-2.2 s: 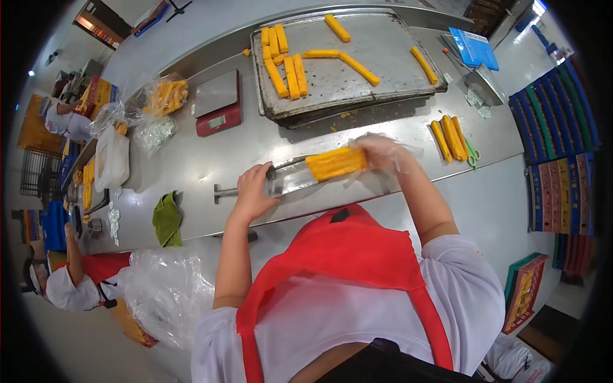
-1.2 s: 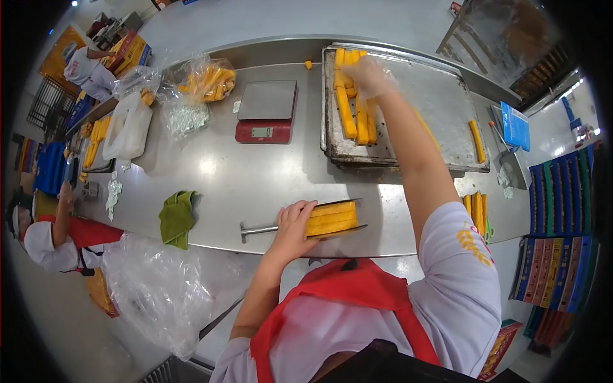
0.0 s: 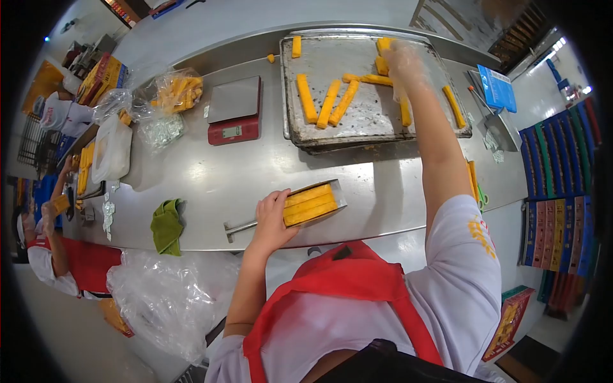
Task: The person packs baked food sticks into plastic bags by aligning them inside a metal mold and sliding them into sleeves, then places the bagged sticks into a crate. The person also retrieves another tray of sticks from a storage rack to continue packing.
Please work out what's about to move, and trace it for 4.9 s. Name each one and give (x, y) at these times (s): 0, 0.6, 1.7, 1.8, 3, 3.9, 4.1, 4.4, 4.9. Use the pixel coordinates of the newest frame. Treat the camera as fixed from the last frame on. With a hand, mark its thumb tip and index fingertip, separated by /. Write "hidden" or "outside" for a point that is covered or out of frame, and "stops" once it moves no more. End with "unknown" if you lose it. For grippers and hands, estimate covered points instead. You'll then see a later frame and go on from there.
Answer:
bunch of yellow baked sticks: (385, 53) (392, 50) (402, 60) (344, 146) (313, 204) stops
yellow baked stick: (329, 103) (329, 103) (329, 103) (329, 103) (332, 94) (329, 97) (329, 97) (329, 97) (352, 114)
yellow baked stick: (344, 101) (344, 101) (344, 101) (344, 101) (344, 101) (344, 101) (378, 108) (383, 107) (392, 106)
left hand: (295, 226)/(289, 191) (297, 225)/(287, 190) (290, 222)/(284, 185) (285, 221)/(283, 181) (293, 231)/(286, 195) (293, 231)/(289, 193) (294, 230)/(287, 193) (294, 229)/(288, 193) (320, 167)/(312, 142)
right hand: (386, 58)/(394, 54) (386, 63)/(393, 65) (399, 77)/(406, 49) (366, 164)/(361, 131) (321, 113)/(337, 88) (385, 112)/(382, 103) (380, 112)/(377, 110) (364, 103)/(364, 99) (372, 133)/(366, 123)

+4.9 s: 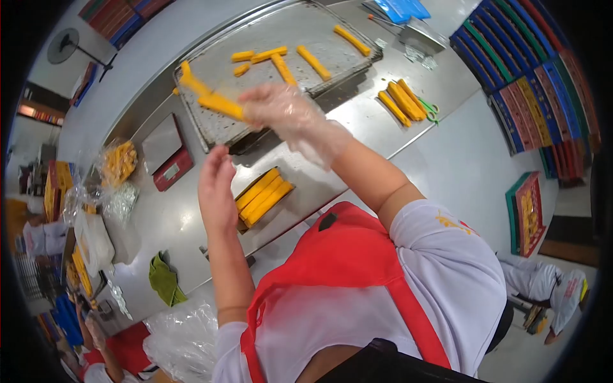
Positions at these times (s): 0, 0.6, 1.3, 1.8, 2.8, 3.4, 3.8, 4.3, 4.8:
yellow baked stick: (223, 105) (248, 102) (290, 16) (295, 4) (290, 8) (289, 9) (284, 4) (285, 9) (223, 53)
green-handled scissors: (428, 107) (424, 105) (426, 88) (348, 26) (331, 28) (328, 25) (332, 20) (331, 18) (430, 68)
left hand: (229, 162)/(217, 146) (249, 116)/(253, 110) (288, 21)/(293, 25) (295, 8)/(298, 11) (288, 14)/(291, 15) (285, 12)/(286, 14) (278, 8)/(280, 11) (277, 11)/(280, 15) (211, 61)/(215, 62)
right hand: (247, 110)/(243, 104) (435, 106)/(426, 93) (432, 97)/(429, 86) (346, 33)/(341, 22) (333, 39)/(329, 28) (328, 39)/(324, 24) (331, 36)/(329, 22) (332, 33)/(333, 18) (429, 83)/(430, 67)

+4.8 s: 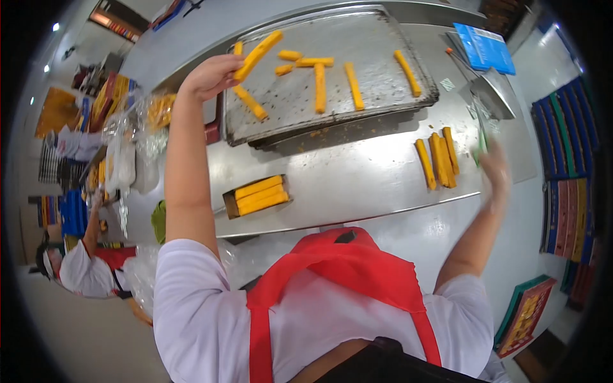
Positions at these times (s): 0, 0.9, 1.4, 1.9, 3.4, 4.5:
yellow baked stick: (258, 55) (255, 99) (255, 99) (248, 97) hidden hidden
yellow baked stick: (320, 88) (316, 84) (274, 93) (251, 97) hidden hidden
green-handled scissors: (482, 137) (473, 173) stops
small white sachet: hidden hidden hidden hidden (466, 112) (459, 161)
left hand: (241, 61)/(248, 62) (224, 130)/(221, 121) (187, 209)/(186, 204) (186, 211)/(186, 205) (208, 186)/(207, 177) (163, 229)/(158, 228)
right hand: (477, 152)/(487, 133) (314, 101)/(321, 93) (274, 105)/(279, 96) (240, 118)/(254, 102) (470, 104)/(472, 103) (455, 156)/(455, 150)

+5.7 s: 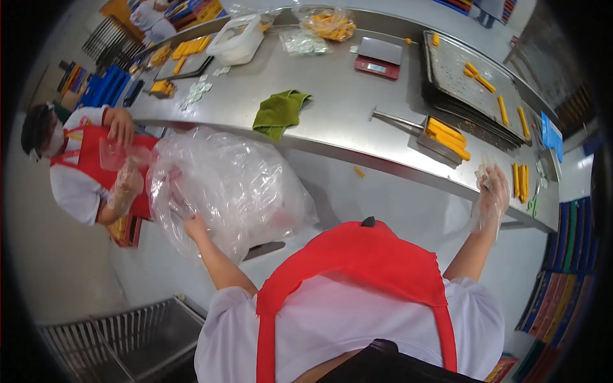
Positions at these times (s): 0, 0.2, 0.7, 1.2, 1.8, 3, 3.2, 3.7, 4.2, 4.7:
clear plastic sleeve bag: (178, 209) (166, 219) (345, 158) (390, 215) (379, 201) (339, 197) (347, 203) (309, 153) (373, 133) (374, 129)
small white sachet: (484, 176) (476, 165) (409, 203) (445, 212) (432, 202) (391, 173) hidden hidden hidden hidden
left hand: (198, 216)/(198, 216) (171, 233)/(172, 231) (349, 184)/(343, 181) (340, 228)/(348, 205) (315, 205)/(327, 195) (291, 222)/(280, 215) (306, 237)/(302, 212) (277, 168)/(275, 119) (345, 139)/(356, 106) (353, 106)/(372, 85)
right hand: (495, 173)/(495, 166) (486, 158)/(484, 152) (424, 180)/(396, 186) (449, 211)/(445, 209) (436, 197)/(433, 198) (388, 164)/(391, 174) (393, 164)/(395, 174) (421, 128)/(419, 106) (404, 135)/(398, 123) (432, 113)/(399, 121)

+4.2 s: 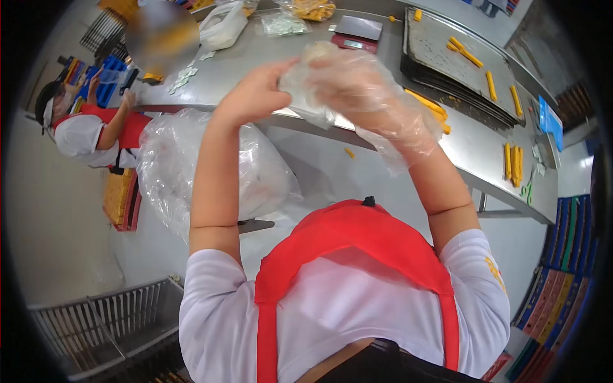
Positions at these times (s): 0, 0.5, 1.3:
metal mold with handle: (427, 111) (416, 114) (438, 141)
clear plastic sleeve bag: (308, 94) (334, 98) (337, 104)
left hand: (281, 101)/(299, 72) (311, 76)/(332, 55) (336, 84)/(361, 67)
right hand: (335, 91)/(324, 79) (405, 84)/(374, 94) (440, 156)/(433, 161)

